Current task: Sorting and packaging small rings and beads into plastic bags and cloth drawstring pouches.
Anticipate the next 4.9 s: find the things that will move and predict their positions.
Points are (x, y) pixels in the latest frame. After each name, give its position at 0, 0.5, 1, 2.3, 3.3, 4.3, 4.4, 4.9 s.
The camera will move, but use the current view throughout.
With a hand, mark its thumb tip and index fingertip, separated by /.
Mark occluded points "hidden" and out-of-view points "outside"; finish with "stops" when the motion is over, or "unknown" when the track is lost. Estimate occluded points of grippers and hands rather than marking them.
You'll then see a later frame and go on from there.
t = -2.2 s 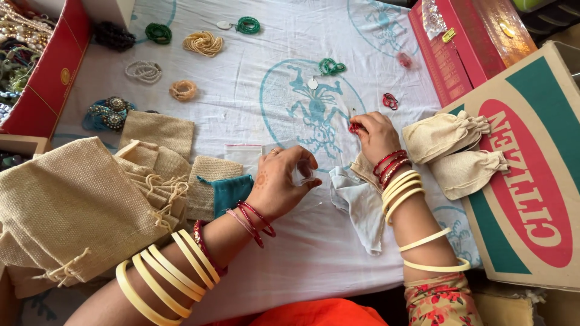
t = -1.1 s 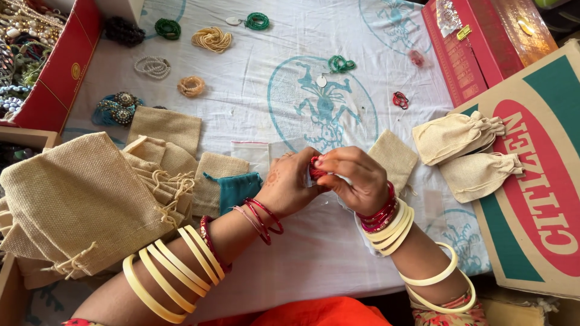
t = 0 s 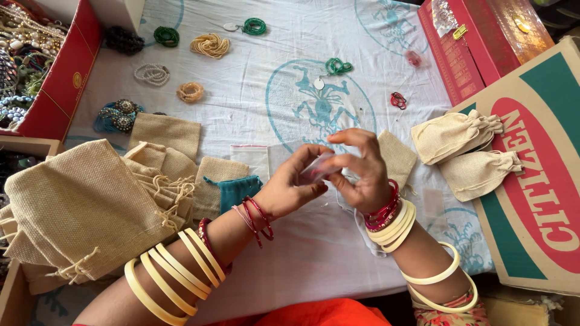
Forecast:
red bead string: (319, 171) (317, 170) (325, 159) hidden (343, 155) hidden hidden hidden
small clear zip bag: (318, 168) (315, 165) (326, 154) (384, 145) (353, 155) (325, 153) (325, 153) hidden
cream drawstring pouch: (398, 157) (398, 157) (398, 157) (375, 152) (312, 152) (310, 146) (311, 147) (322, 143)
left hand: (324, 186)/(330, 154) (324, 177)/(327, 165) (323, 172)/(320, 165) (320, 171)/(315, 161) (315, 164)/(307, 161) (314, 158)/(308, 158) stops
right hand: (325, 175)/(324, 167) (324, 174)/(327, 160) (337, 158)/(339, 150) (366, 146)/(371, 144) (353, 163)/(367, 145) (317, 180)/(337, 129) (311, 184)/(328, 137) (318, 161)/(325, 155)

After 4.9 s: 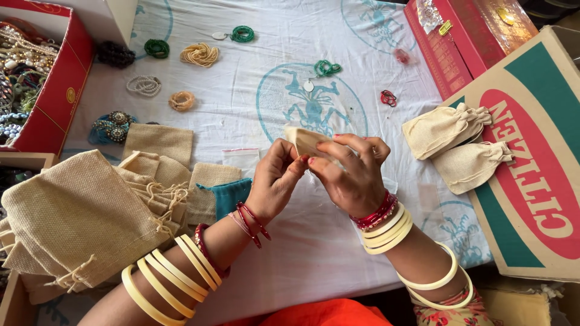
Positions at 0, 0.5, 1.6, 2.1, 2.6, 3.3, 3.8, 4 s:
cream drawstring pouch: (308, 145) (311, 154) (339, 158) (330, 159) (417, 128) (430, 131) (426, 141) (426, 141)
teal drawstring pouch: (231, 196) (231, 196) (231, 196) (231, 196) (231, 196) (231, 196) (231, 196) (224, 217)
left hand: (304, 158)/(298, 162) (301, 147)/(286, 123) (313, 164)/(302, 128) (309, 178)/(311, 151) (317, 172)/(305, 144) (311, 171)/(304, 144) (284, 153)/(276, 127) (252, 166)/(241, 150)
right hand: (310, 163)/(314, 156) (330, 155)/(335, 153) (384, 130)/(368, 132) (321, 193)/(323, 140) (415, 123)/(429, 99) (439, 129)/(459, 100) (301, 184)/(296, 171) (306, 184)/(301, 171)

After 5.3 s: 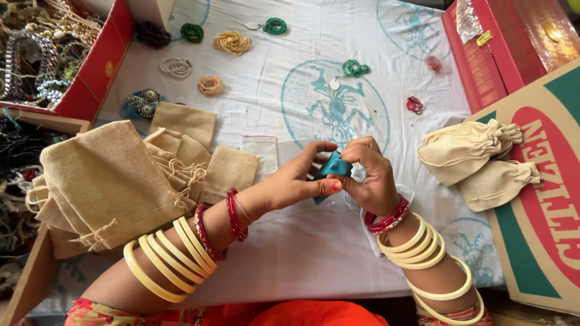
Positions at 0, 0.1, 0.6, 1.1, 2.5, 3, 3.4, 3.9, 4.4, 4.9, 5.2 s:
teal drawstring pouch: (333, 168) (333, 169) (325, 161) (328, 186) (331, 151) (304, 135) (312, 142) (319, 152) (323, 161) (319, 175) (322, 175)
small plastic packet of beads: hidden hidden hidden hidden hidden (361, 158) (358, 151) (358, 154) (346, 155) hidden hidden
left hand: (335, 176)/(334, 148) (331, 167)/(334, 154) (321, 146)/(320, 153) (334, 167)/(334, 170) (317, 149)/(322, 147) (290, 127)/(295, 132) (292, 126)/(301, 131) (323, 153)/(305, 119) (336, 166)/(333, 149) (331, 165)/(335, 147) (331, 168)/(336, 145)
right hand: (329, 181)/(341, 165) (331, 175)/(344, 160) (318, 183)/(331, 161) (318, 205)/(319, 148) (334, 166)/(336, 148) (345, 166)/(349, 152) (359, 153)/(355, 140) (350, 161)/(356, 143) (344, 165)/(359, 145) (331, 173)/(335, 157) (332, 170)/(335, 165)

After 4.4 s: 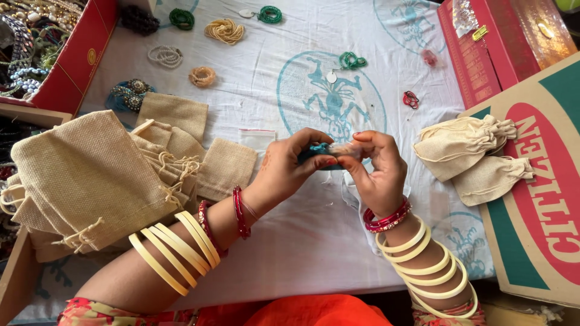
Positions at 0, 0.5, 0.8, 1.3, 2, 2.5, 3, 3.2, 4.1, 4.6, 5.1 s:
teal drawstring pouch: (321, 155) (316, 170) (319, 169) (314, 164) (321, 150) (348, 144) (423, 129) (425, 131) (433, 130) stops
large clear plastic bag: hidden hidden hidden hidden hidden hidden hidden hidden (308, 181) (323, 154) (348, 186)
left hand: (332, 160)/(328, 143) (327, 160)/(330, 141) (326, 162)/(331, 138) (317, 149)/(319, 141) (285, 120)/(299, 128) (307, 135)/(312, 130) (310, 149)/(309, 138) (308, 150)/(307, 139) (307, 156)/(296, 145) (320, 135)/(300, 111) (326, 146)/(333, 117)
right hand: (340, 159)/(355, 139) (327, 167)/(332, 151) (328, 165)/(331, 159) (331, 160)/(342, 146) (372, 145)/(379, 144) (364, 139)/(365, 126) (438, 120)/(448, 117) (440, 123)/(449, 118) (373, 129)/(373, 118) (349, 158)/(348, 150) (349, 169)/(357, 167)

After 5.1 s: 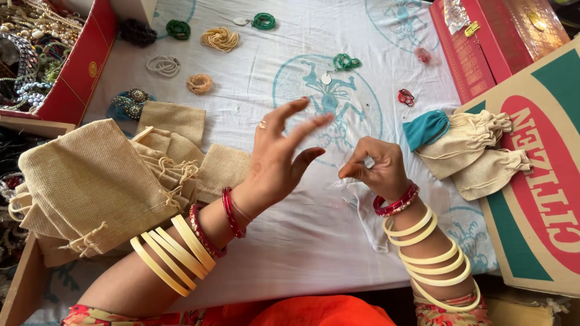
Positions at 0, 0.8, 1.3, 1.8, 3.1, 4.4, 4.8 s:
large clear plastic bag: (343, 188) (344, 190) (340, 134) (341, 153) (328, 151) (304, 120) (323, 139)
golden bead string bundle: (220, 39) (220, 39) (220, 39) (220, 39) (220, 39) hidden (368, 104)
left hand: (318, 150)/(323, 121) (326, 164)/(331, 163) (308, 145)/(318, 119) (311, 144)/(316, 134) (313, 155)/(324, 115) (328, 134)/(276, 93) (339, 158)/(297, 99)
right hand: (343, 172)/(352, 169) (367, 195)/(367, 190) (377, 134)/(384, 129) (363, 166)/(338, 157) (350, 169)/(334, 155) (291, 119)/(290, 110) (370, 104)/(374, 85)

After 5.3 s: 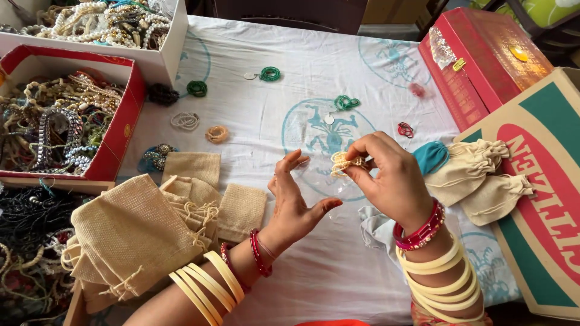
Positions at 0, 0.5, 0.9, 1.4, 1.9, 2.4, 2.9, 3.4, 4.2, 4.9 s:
large clear plastic bag: (322, 186) (315, 188) (337, 193) (330, 160) (335, 155) (320, 156) (306, 151) (316, 155) (340, 205) (332, 168)
golden bead string bundle: (345, 164) (296, 200) (316, 226) (283, 197) (289, 196) (273, 178) (267, 175) (282, 197) (348, 236) (324, 212)
left hand: (340, 205)/(295, 150) (333, 200)/(288, 150) (314, 186)/(305, 164) (289, 159)/(286, 152) (296, 164)/(298, 156) (274, 149)/(280, 152) (256, 138)/(260, 137) (274, 158)/(273, 137) (338, 222)/(330, 190) (316, 191)/(318, 172)
right hand: (343, 168)/(350, 155) (325, 193)/(323, 169) (365, 185)/(368, 178) (375, 186)/(381, 180) (396, 149)/(389, 138) (375, 150)/(384, 115) (336, 192)/(412, 91) (371, 168)/(373, 138) (363, 185)/(366, 183) (345, 180)/(337, 157)

